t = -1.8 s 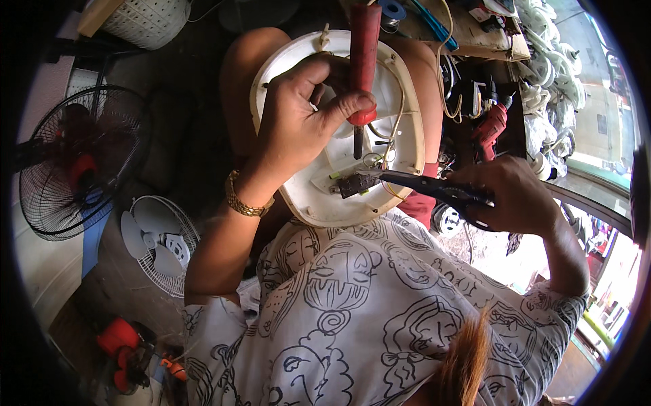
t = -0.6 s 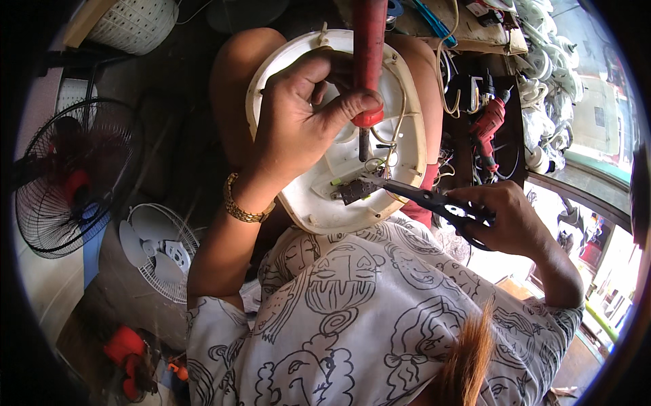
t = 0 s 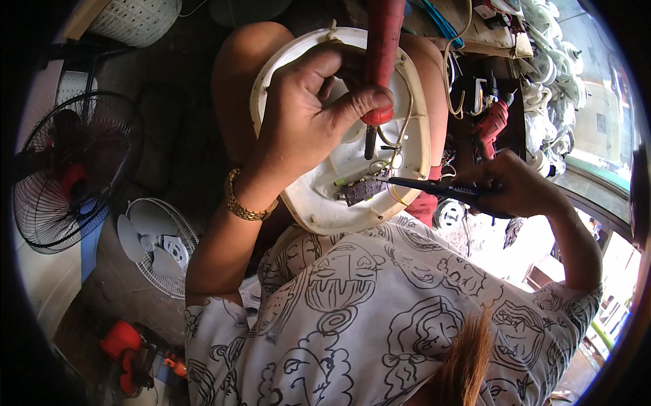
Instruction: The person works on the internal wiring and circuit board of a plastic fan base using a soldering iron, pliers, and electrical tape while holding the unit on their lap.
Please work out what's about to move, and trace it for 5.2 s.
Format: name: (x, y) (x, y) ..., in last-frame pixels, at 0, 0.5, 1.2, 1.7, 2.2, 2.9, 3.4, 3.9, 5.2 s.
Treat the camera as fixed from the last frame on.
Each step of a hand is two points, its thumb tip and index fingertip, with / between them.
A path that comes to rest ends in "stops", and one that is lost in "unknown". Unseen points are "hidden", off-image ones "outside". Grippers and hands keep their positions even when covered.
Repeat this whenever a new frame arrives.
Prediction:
red-handled soldering iron: (378, 86) (374, 82) (390, 25) (442, 58) (505, 81) (518, 107) (454, 109) (437, 111) (402, 121)
black-handled scissors: (437, 189) (424, 203) (474, 48) (462, 5) (475, 19) stops
fan base power wires: (399, 140) (399, 140) (399, 140) (399, 140) (399, 140) (396, 143) (382, 136) (383, 139) (377, 136)
left hand: (394, 99)/(380, 76) (393, 99)/(380, 69) (381, 49)/(382, 21) (423, 40)/(442, 34) (387, 195)/(394, 177) (389, 193)/(391, 185) (388, 169)/(384, 164) (388, 159)/(375, 154) (357, 144)/(373, 140)
right hand: (469, 207)/(457, 191) (461, 230)/(453, 198) (479, 58)/(482, 50) (490, 35)/(480, 6) (509, 83)/(492, 76) (494, 112)/(468, 109) (421, 142)/(400, 128) (397, 150)/(387, 134) (386, 150)/(385, 136)

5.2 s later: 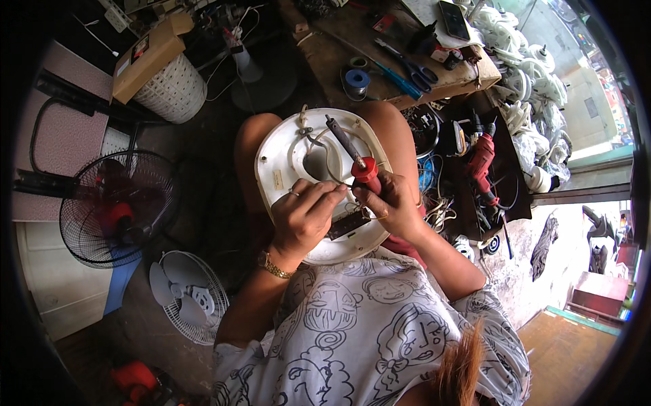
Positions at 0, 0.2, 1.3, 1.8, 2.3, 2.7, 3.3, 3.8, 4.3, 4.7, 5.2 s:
red-handled soldering iron: (364, 170) (370, 169) (360, 180) (362, 179) (366, 176) (367, 179) (371, 180) (378, 175) (385, 177) (379, 193) (362, 203)
fan base power wires: (345, 184) (349, 183) (348, 198) (347, 199) (352, 200) (351, 203) (353, 204) (357, 188) (363, 183) (355, 190) (349, 184)
left hand: (328, 190)/(336, 185) (323, 184)/(322, 179) (345, 199)/(346, 206) (339, 195)/(347, 211) (342, 204)/(339, 202) (345, 205)/(347, 211) (343, 204)/(347, 217) (350, 207)/(346, 206) (340, 182)/(341, 181) (330, 199)/(338, 191) (325, 217)/(335, 216)
right hand: (355, 194)/(354, 184) (358, 190)/(358, 180) (350, 201)/(351, 189) (352, 203)/(354, 193) (356, 201)/(359, 192) (357, 204)/(360, 195) (359, 207)/(360, 194) (365, 202)/(366, 199) (371, 204)/(371, 199) (364, 217)/(364, 204) (357, 221)/(357, 210)

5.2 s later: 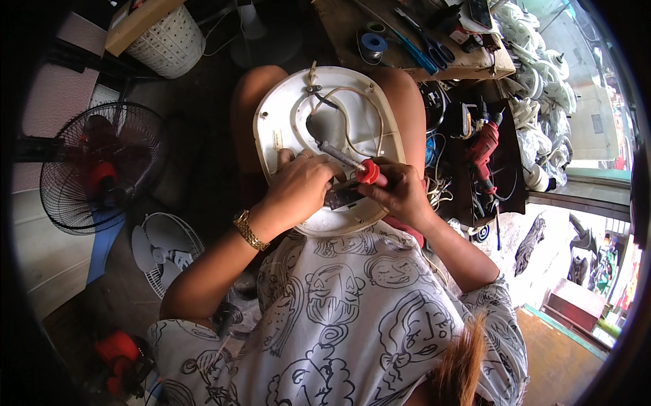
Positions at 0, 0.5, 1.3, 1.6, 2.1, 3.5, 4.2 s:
left hand: (325, 183)/(335, 183) (329, 181)/(336, 181) (340, 184)/(338, 178) (335, 179)/(335, 175) (326, 177)/(336, 175) (335, 180)/(336, 173) (333, 183)/(333, 179)

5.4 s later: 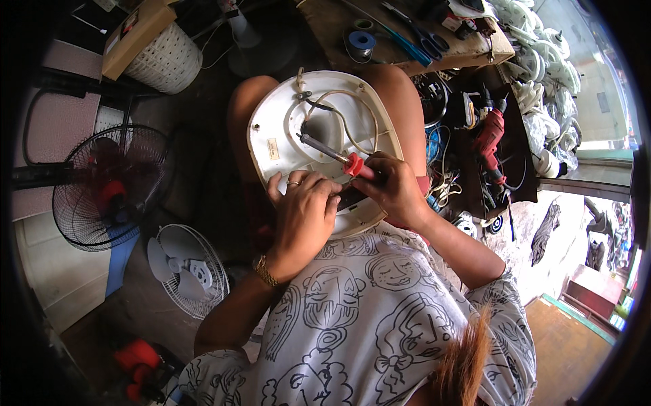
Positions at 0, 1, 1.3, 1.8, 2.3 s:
red-handled soldering iron: (354, 164) (337, 153) (337, 152) (333, 154) (365, 133)
fan base power wires: (356, 145) (342, 135) stops
left hand: (335, 198)/(336, 192) (319, 208)/(328, 191) (321, 210)/(333, 190) (323, 211)/(337, 192) (309, 191)/(335, 182)
right hand: (356, 185)/(363, 174) (340, 172)/(351, 165) (341, 170)/(353, 163) (335, 172)/(348, 164) (353, 157)/(355, 148)

